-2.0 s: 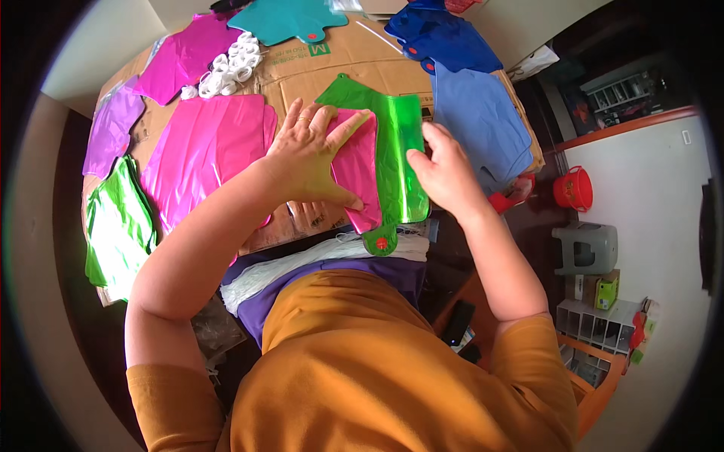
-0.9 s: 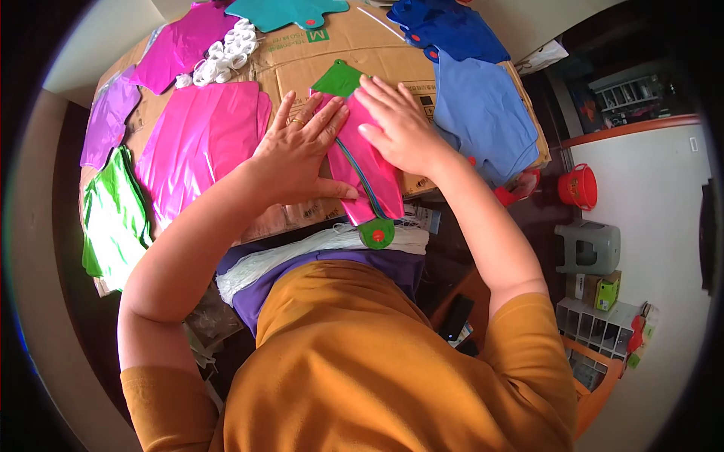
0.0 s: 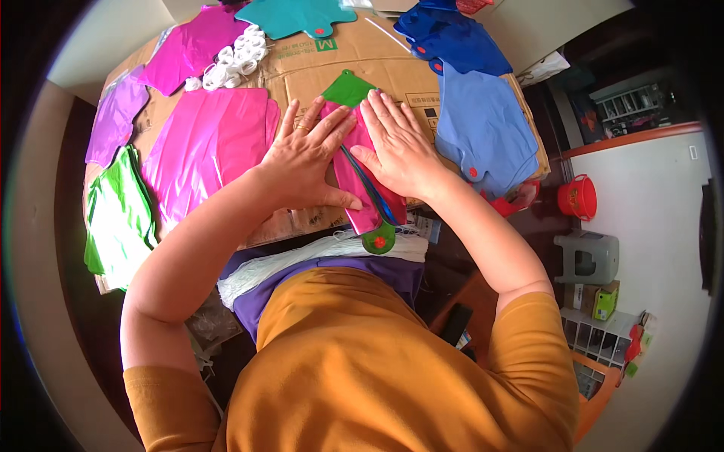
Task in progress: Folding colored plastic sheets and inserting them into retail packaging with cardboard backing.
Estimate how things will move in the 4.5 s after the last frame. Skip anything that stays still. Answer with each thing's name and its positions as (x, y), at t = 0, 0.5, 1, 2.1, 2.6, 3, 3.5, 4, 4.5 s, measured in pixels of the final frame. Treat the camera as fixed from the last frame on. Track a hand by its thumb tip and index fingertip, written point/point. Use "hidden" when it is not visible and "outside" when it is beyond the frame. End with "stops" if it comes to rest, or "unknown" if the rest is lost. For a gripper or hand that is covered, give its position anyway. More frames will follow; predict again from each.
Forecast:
pink and green foil balloon bundle: (362, 164) (360, 162) (361, 164) (365, 156) (372, 161) (385, 290) (372, 243) (367, 221) (363, 215)
left hand: (355, 206)/(351, 113) (355, 206)/(361, 113) (356, 204)/(359, 111) (355, 199)/(348, 94) (358, 192)/(370, 183) (361, 240)/(384, 242) (333, 203)/(341, 201) (347, 221)/(361, 207) (351, 216)/(360, 206)
right hand: (354, 150)/(370, 101) (352, 154)/(369, 101) (351, 154)/(368, 102) (370, 147)/(371, 146) (387, 182)/(380, 179) (432, 247)/(419, 253) (389, 223)/(388, 185) (394, 203)/(387, 192) (380, 198)/(367, 202)

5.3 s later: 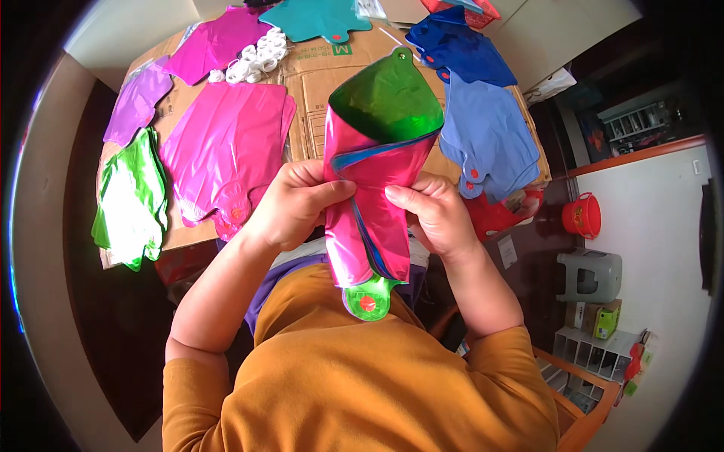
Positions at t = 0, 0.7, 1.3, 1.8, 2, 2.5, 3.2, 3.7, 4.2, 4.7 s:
pink and green foil balloon bundle: (371, 190) (382, 242) (375, 229) (362, 217) (359, 225) (364, 227) (379, 199) (371, 179) (433, 83) (479, 88)
left hand: (348, 183)/(361, 174) (338, 204)/(376, 199) (331, 207)/(354, 193) (353, 216)/(361, 207) (350, 212)/(360, 203) (336, 196)/(351, 201) (343, 207)/(351, 194) (328, 180)/(338, 158) (378, 45)/(378, 45) (398, 23)/(403, 23)
right hand: (395, 191)/(377, 185) (416, 200)/(422, 210) (396, 225)/(394, 190) (388, 207)/(373, 211) (385, 206)/(375, 214) (401, 216)/(384, 214) (374, 221)/(367, 212) (382, 209)/(373, 203) (440, 101)/(436, 101) (479, 104)/(479, 100)

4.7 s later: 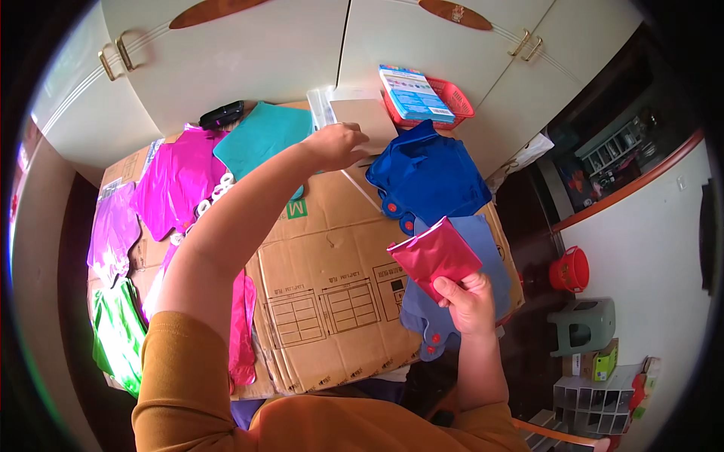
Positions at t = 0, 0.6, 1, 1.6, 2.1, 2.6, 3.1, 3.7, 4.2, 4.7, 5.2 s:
pink and green foil balloon bundle: (437, 259) (441, 291) (325, 376) (322, 384) (323, 390) (325, 393) (331, 388) (315, 385) stops
cardboard backing card with blue barcode flap: (364, 122) (325, 274) (308, 380) (321, 367) (324, 382) (328, 384) (331, 379) (323, 372) (320, 373) stops
left hand: (356, 150)/(361, 147) (284, 334)/(290, 330) (287, 416)/(269, 409) (309, 392)/(308, 388) (309, 390)/(308, 385) (313, 395)/(313, 387) (314, 393)/(315, 384) (309, 389)/(311, 378) (306, 389)/(313, 387) (311, 392)/(318, 385) (294, 388)/(312, 388)
right hand: (436, 281)/(436, 274) (445, 312)/(442, 307) (340, 391)/(342, 388) (330, 404)/(332, 399) (310, 392)/(301, 377) (319, 394)/(311, 382) (315, 376)/(321, 362) (319, 396)/(294, 363) (316, 404)/(294, 365) (323, 398)/(289, 370) (319, 401)/(284, 373)

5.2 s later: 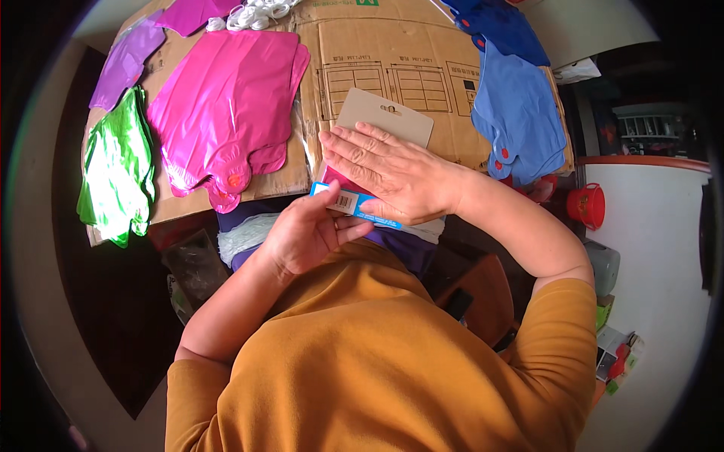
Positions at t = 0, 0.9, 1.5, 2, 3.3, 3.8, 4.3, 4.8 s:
pink and green foil balloon bundle: (358, 181) (360, 174) (365, 169) (364, 168) (346, 170) (354, 179) (361, 211) (355, 191)
cardboard backing card with blue barcode flap: (373, 156) (374, 156) (370, 152) (368, 152) (348, 148) (358, 156) (368, 180) (360, 173)
small white ribbon coil: hidden hidden hidden hidden (297, 12) (370, 57) hidden hidden
left hand: (336, 184)/(358, 190) (348, 194)/(361, 194) (348, 197)/(363, 199) (343, 193)/(357, 199) (330, 195)/(343, 196) (335, 206)/(347, 204) (343, 224)/(354, 221) (337, 212)/(347, 206)
right hand: (364, 209)/(329, 155) (367, 209)/(324, 161) (390, 219)/(380, 207) (390, 201)/(387, 212) (303, 19)/(305, 13) (387, 50)/(384, 50) (386, 211)/(361, 214) (359, 193)/(351, 186)

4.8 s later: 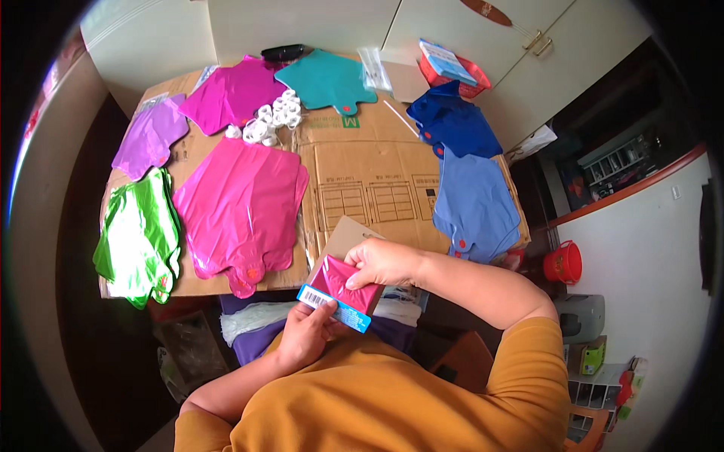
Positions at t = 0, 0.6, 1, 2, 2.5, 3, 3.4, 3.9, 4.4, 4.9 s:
pink and green foil balloon bundle: (345, 285) (333, 255) (318, 218) (278, 228) (298, 255) (359, 281) (413, 303) (380, 305) (385, 285) (378, 284)
cardboard backing card with blue barcode flap: (348, 271) (334, 243) (329, 193) (287, 197) (303, 233) (363, 259) (397, 291) (366, 293) (377, 273) (376, 271)
clear plastic packaging bag: (376, 69) (376, 69) (381, 69) (398, 50) (344, 193) (348, 190) (348, 190) (360, 203) (362, 203) (373, 222)
left hand: (331, 301)/(339, 297) (319, 274)/(325, 281) (302, 231)/(312, 240) (266, 245)/(266, 241) (288, 278)/(295, 284) (347, 305)/(351, 295) (336, 228)/(339, 219) (337, 232)/(338, 226) (334, 235)/(341, 228) (350, 268)/(359, 256)
right hand: (348, 287)/(341, 282) (334, 249)/(335, 219) (390, 56)/(399, 59) (403, 13)/(403, 22) (354, 168)/(368, 176) (366, 296)/(362, 292) (430, 308)/(425, 307) (397, 307)/(393, 305) (400, 293)/(398, 295) (388, 292)/(387, 296)

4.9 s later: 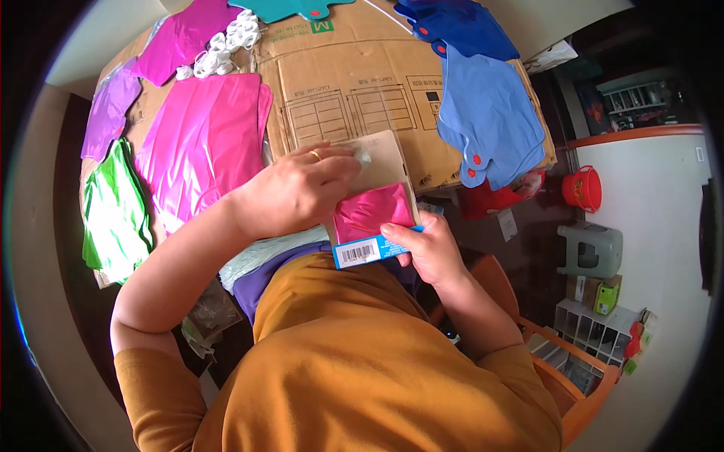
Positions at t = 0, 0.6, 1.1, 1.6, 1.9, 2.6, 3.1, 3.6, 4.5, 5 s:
pink and green foil balloon bundle: (372, 215) (363, 215) (358, 217) (350, 211) (349, 201) (341, 193) (343, 194) (339, 180) stops
cardboard backing card with blue barcode flap: (368, 198) (348, 199) (352, 201) (344, 199) (340, 189) (336, 181) (340, 177) (338, 166) (330, 170) (333, 165)
clear plastic packaging bag: (353, 138) (344, 174) (350, 195) (341, 199) (338, 189) (334, 180) (339, 177) (337, 167) stops
left hand: (332, 200)/(341, 183) (363, 193)/(368, 182) (306, 251)/(309, 240) (337, 224)/(347, 218) (310, 226)/(347, 208) (341, 230)/(351, 212) (327, 228)/(341, 221) (316, 211)/(331, 215) (311, 215)/(329, 217) (325, 221)/(335, 219)
right hand: (384, 224)/(384, 229) (368, 227)/(364, 215) (370, 227)/(368, 218) (387, 263)/(384, 245) (390, 226)/(380, 214) (373, 232)/(367, 216) (381, 219)/(392, 204) (376, 208)/(371, 225) (375, 206)/(370, 211) (362, 220)/(349, 220)

